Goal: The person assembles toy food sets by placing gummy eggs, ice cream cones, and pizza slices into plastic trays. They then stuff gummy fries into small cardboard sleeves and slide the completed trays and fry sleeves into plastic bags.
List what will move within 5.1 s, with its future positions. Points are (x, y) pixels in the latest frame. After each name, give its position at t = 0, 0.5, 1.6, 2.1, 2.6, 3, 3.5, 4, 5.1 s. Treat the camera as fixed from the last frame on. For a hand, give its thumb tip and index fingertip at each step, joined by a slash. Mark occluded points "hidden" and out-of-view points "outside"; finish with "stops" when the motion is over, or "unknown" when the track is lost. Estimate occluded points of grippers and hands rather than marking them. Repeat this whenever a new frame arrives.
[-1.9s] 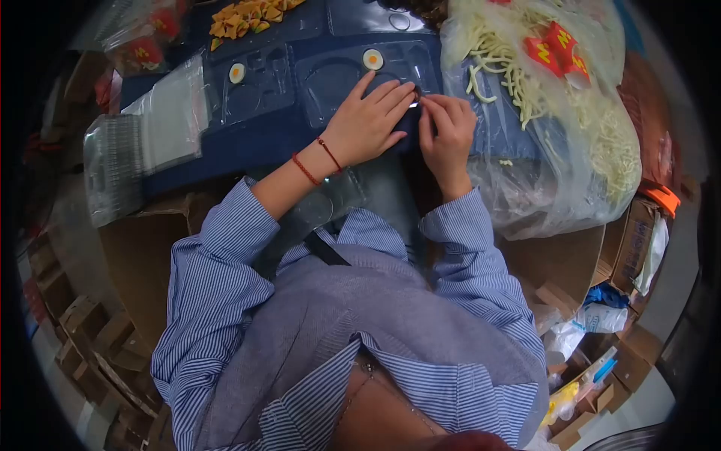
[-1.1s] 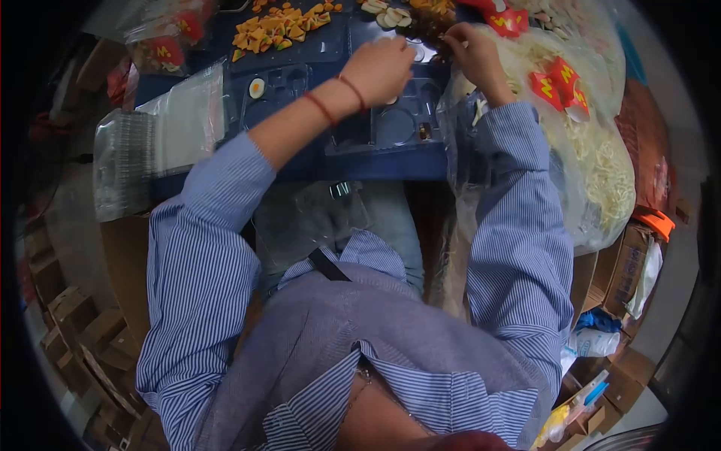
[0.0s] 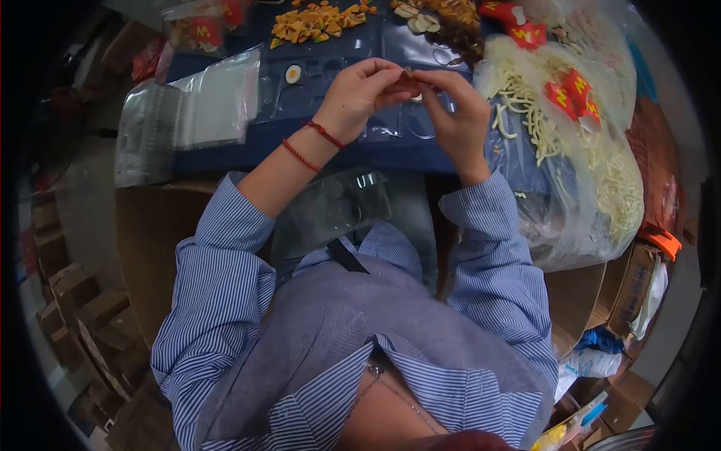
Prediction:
brown gummy cola bottle: (407, 74) (340, 135) (321, 105) (325, 112) (329, 120) (332, 126) stops
left hand: (393, 68)/(404, 70) (319, 127)/(329, 121) (310, 121)/(311, 103) (319, 127)/(324, 105) (317, 131)/(325, 106) (314, 133)/(321, 108) (316, 130)/(322, 107) (321, 129)/(326, 113) (360, 97)/(354, 63)
right hand: (423, 84)/(420, 74) (346, 142)/(337, 126) (327, 121)/(325, 111) (348, 122)/(332, 112) (564, 33)/(567, 31) (576, 49)/(578, 51) (577, 58)/(576, 45) (595, 49)/(596, 49) (482, 124)/(486, 120)

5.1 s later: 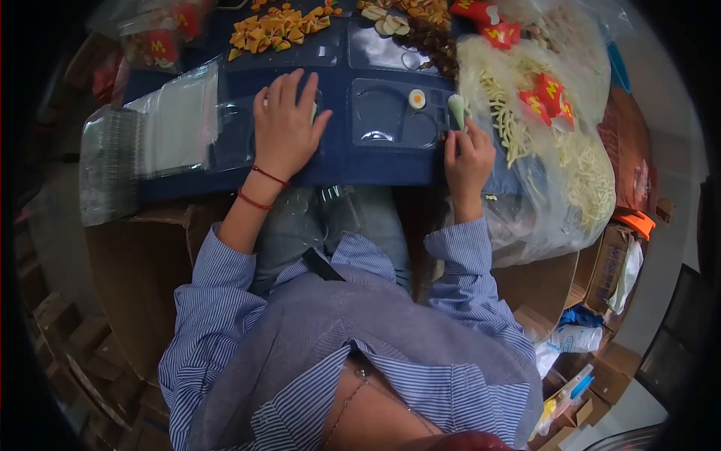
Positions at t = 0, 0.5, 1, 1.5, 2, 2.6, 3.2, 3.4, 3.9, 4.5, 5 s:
green gummy ice cream cone: (457, 109) (441, 111) stops
gummy hot dog: hidden hidden hidden hidden (287, 95) (290, 109) (293, 121) stops
gummy hot dog: hidden hidden hidden hidden (443, 77) (437, 106) (427, 113) stops
left hand: (326, 113)/(319, 78) (387, 155)/(388, 110) (392, 7)/outside outside (275, 89)/(284, 87) (288, 120)/(282, 120) (290, 120)/(282, 118) (260, 52)/(257, 50) (265, 11)/(272, 5) outside (282, 4)/outside
right hand: (453, 133)/(458, 129) (437, 24)/(439, 23) (411, 13)/(413, 11) outside (455, 75)/(444, 71) (436, 103)/(444, 103) (431, 100)/(436, 97) (376, 33)/(377, 32) (287, 2)/outside outside outside

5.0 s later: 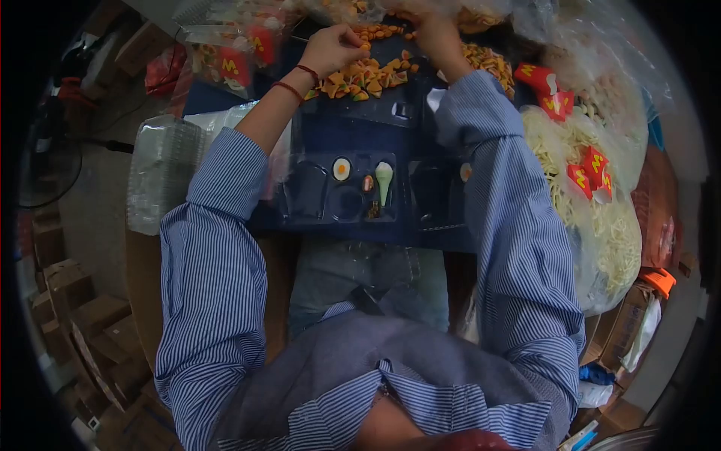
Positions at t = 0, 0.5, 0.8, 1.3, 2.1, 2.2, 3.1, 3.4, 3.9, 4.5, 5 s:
orange gummy burger: (365, 46) (366, 161) (362, 167) stops
orange gummy burger: hidden hidden (459, 81) (477, 244) (507, 282) (508, 278) (506, 318) (504, 306) (501, 300) (498, 293) (487, 169)
left hand: (363, 52)/(355, 44) (361, 172)/(363, 154) (354, 181)/(359, 166) (475, 258)/(481, 243) (508, 273)/(511, 268) (504, 269)/(508, 267) (511, 308)/(511, 313) (499, 294)/(503, 297) (497, 298)/(506, 285) (495, 303)/(507, 282) (481, 173)/(489, 163)
right hand: (407, 21)/(402, 15) (418, 47)/(417, 41) (464, 83)/(457, 69) (483, 242)/(482, 231) (509, 285)/(511, 287) (509, 286)/(511, 290) (524, 336)/(531, 333) (498, 324)/(510, 317) (502, 303)/(506, 292) (529, 313)/(522, 316) (509, 263)/(519, 250)

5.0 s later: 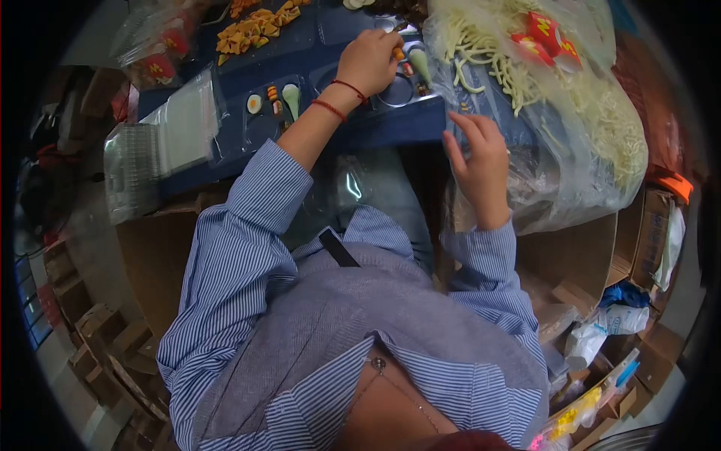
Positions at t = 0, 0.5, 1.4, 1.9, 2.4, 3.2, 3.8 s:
orange gummy burger: (398, 53) (395, 52) (382, 59) (374, 64) hidden hidden hidden
gummy pizza slice: hidden hidden hidden hidden hidden (240, 117) (246, 133)
left hand: (392, 59)/(398, 46) (393, 57)/(391, 48) (394, 66)/(395, 64) (379, 82)/(374, 65) (253, 91)/(240, 69) (232, 113)/(235, 106) (245, 155)/(242, 140)
right hand: (449, 136)/(456, 117) (420, 78)/(419, 61) (425, 96)/(420, 76) (412, 99)/(413, 77) (282, 36)/(282, 35) (256, 50)/(258, 45) (274, 50)/(273, 46)

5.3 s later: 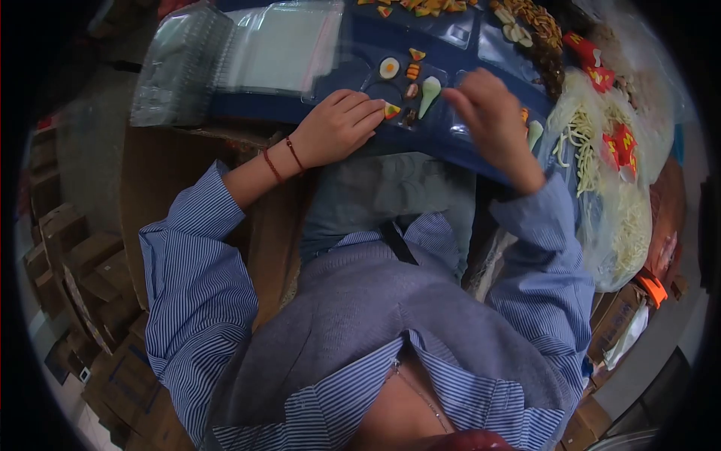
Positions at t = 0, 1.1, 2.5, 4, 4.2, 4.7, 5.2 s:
gummy pizza slice: hidden (400, 29) (374, 86) stops
left hand: (370, 130)/(381, 113) (389, 40)/(391, 36) (384, 22)/(380, 16) (359, 113)/(372, 98) (360, 114)/(374, 97) (360, 147)/(389, 106) (364, 150)/(389, 102)
right hand: (443, 98)/(464, 104) (407, 105)/(406, 100) (414, 10)/(419, 7) (410, 106)/(400, 94) (396, 101)/(393, 95) (456, 116)/(465, 115) (462, 159)/(465, 117)

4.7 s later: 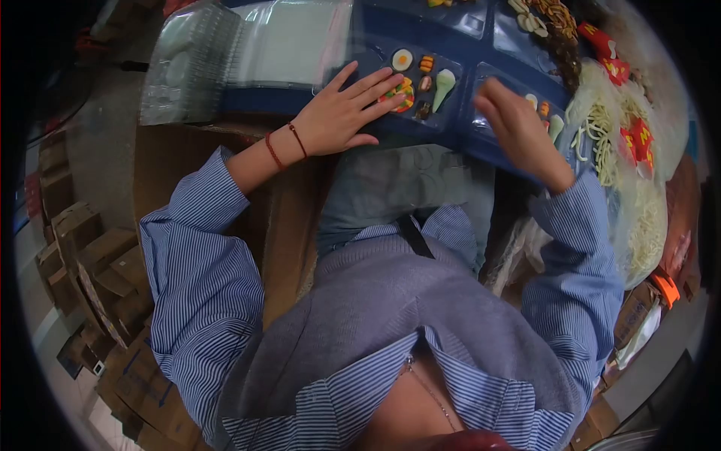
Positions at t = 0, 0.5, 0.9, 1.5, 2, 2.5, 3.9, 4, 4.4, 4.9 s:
gummy pizza slice: hidden hidden hidden outside (526, 125) (523, 128) (522, 118) (526, 118) (517, 136) (513, 140)
left hand: (376, 140)/(405, 97) (380, 143)/(404, 94) (403, 39)/(413, 19) outside (512, 126)/(518, 121) (500, 132)/(516, 130) (516, 120)/(522, 117) (517, 120)/(525, 117) (506, 134)/(517, 121) (491, 146)/(503, 140)
right hand: (475, 107)/(483, 107) (480, 152)/(483, 109) (478, 52)/(471, 40) (481, 18)/(480, 12) (528, 125)/(534, 123) (568, 162)/(563, 171) (532, 120)/(534, 120) (536, 121)/(536, 120) (562, 251)/(566, 255) (520, 148)/(525, 144)

